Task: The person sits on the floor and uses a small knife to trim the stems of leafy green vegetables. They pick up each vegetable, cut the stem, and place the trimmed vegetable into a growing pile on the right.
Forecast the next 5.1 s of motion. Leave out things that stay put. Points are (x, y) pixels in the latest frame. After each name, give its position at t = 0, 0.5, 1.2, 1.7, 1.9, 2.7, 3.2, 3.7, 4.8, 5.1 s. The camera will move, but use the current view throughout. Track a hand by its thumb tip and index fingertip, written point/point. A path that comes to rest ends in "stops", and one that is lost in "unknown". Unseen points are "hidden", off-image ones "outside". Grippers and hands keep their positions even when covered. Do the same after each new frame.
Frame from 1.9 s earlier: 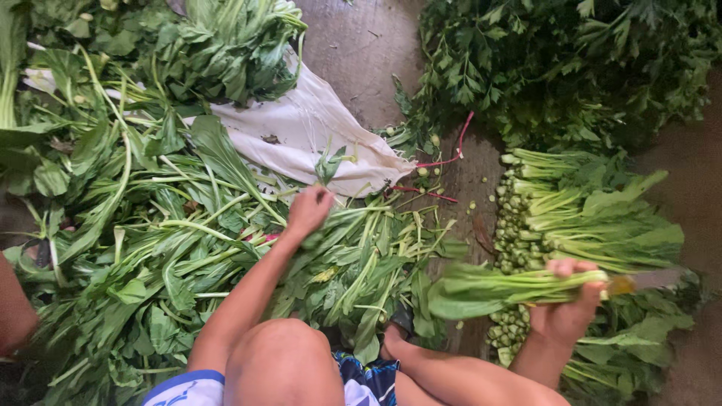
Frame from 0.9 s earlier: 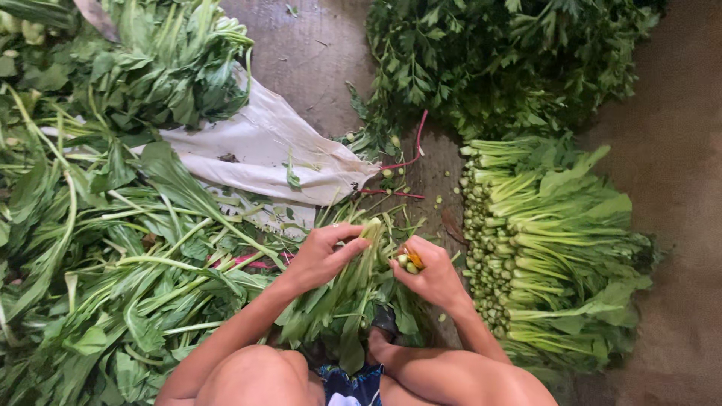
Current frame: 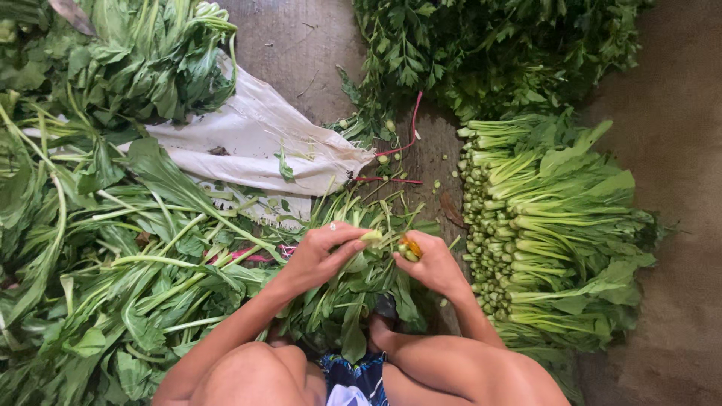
yellow-handled knife: (410, 245) (412, 243) (406, 232) (494, 250) (552, 268) (532, 288) (436, 279) (378, 232) (273, 206) (302, 189)
small bunch of trimmed greens: (406, 280) (407, 283) (396, 278) (427, 290) (458, 295) (576, 287) hidden hidden hidden hidden
heap of loose leaf scraps: (352, 282) (352, 282) (352, 282) (352, 282) (352, 282) (352, 282) (349, 257) (350, 233) (146, 348) (140, 339)
left hand: (361, 245)/(370, 232) (364, 253)/(373, 252) (369, 252)/(375, 247) (332, 227)/(332, 219) (337, 246)/(337, 236) (329, 251)/(327, 243) (336, 223)/(296, 203) (355, 258)/(314, 215) (111, 353)/(74, 294) (164, 214)/(149, 203)
right hand: (394, 257)/(406, 248) (386, 267)/(391, 258) (375, 259)/(377, 245) (457, 281)/(451, 268) (511, 288)/(503, 270) (512, 287)/(534, 274) (435, 253)/(426, 257) (360, 225)/(351, 230) (250, 214)/(236, 215) (278, 186)/(270, 190)

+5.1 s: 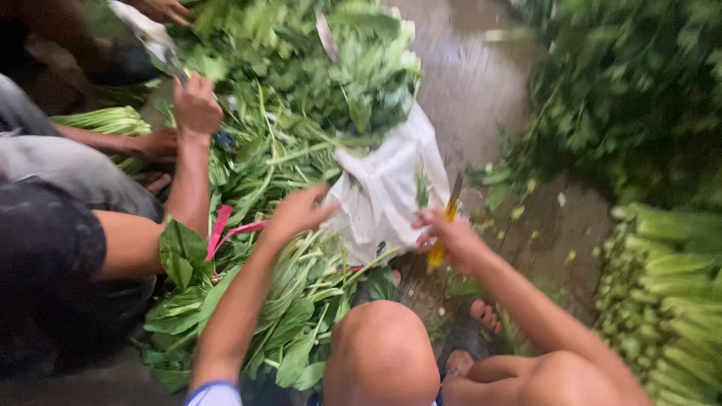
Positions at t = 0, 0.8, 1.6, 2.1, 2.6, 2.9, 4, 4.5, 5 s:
yellow-handled knife: (446, 223) (483, 144) (475, 148) (474, 148) (473, 142) (471, 141) (469, 149) (466, 146) (472, 140)
large bunch of untrimmed greens: (367, 85) (367, 85) (360, 109) (357, 117) (328, 145) (332, 134) (328, 147) (327, 175) (347, 150)
left hand: (340, 207)/(328, 196) (368, 179)/(346, 176) (404, 39)/(378, 41) (411, 75)/(390, 70) (402, 133)/(384, 121) (415, 111)/(396, 110) (373, 85)/(361, 91) (392, 146)/(382, 152) (426, 161)/(422, 151)
right hand: (427, 214)/(416, 215) (467, 137)/(467, 142) (467, 146)/(478, 149) (465, 148)/(477, 151) (463, 139)/(475, 144) (462, 139)/(473, 144) (461, 146)/(473, 149) (457, 145)/(470, 149) (462, 137)/(476, 142)

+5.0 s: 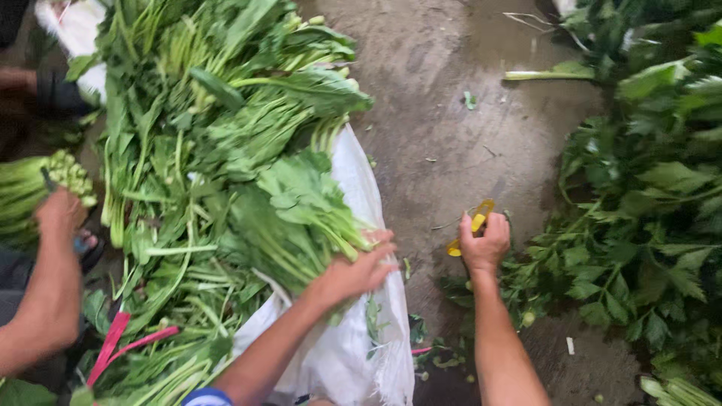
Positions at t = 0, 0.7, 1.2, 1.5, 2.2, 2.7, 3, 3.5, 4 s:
yellow-handled knife: (477, 221) (397, 161) (380, 203) (378, 215) (483, 310) (563, 357) outside outside outside
large bunch of untrimmed greens: (302, 223) (322, 226) (315, 226) (312, 223) (399, 305) (396, 328) (408, 332) stops
left hand: (393, 267)/(393, 248) (303, 269)/(307, 271) (277, 268)/(297, 265) (313, 242)/(349, 235) (443, 384)/(458, 400) outside outside outside outside
right hand: (464, 213)/(481, 225) (384, 171)/(384, 173) (363, 193)/(372, 207) (363, 204)/(357, 217) (466, 301)/(470, 311) (549, 342)/(550, 329) (561, 405)/(563, 385) outside outside

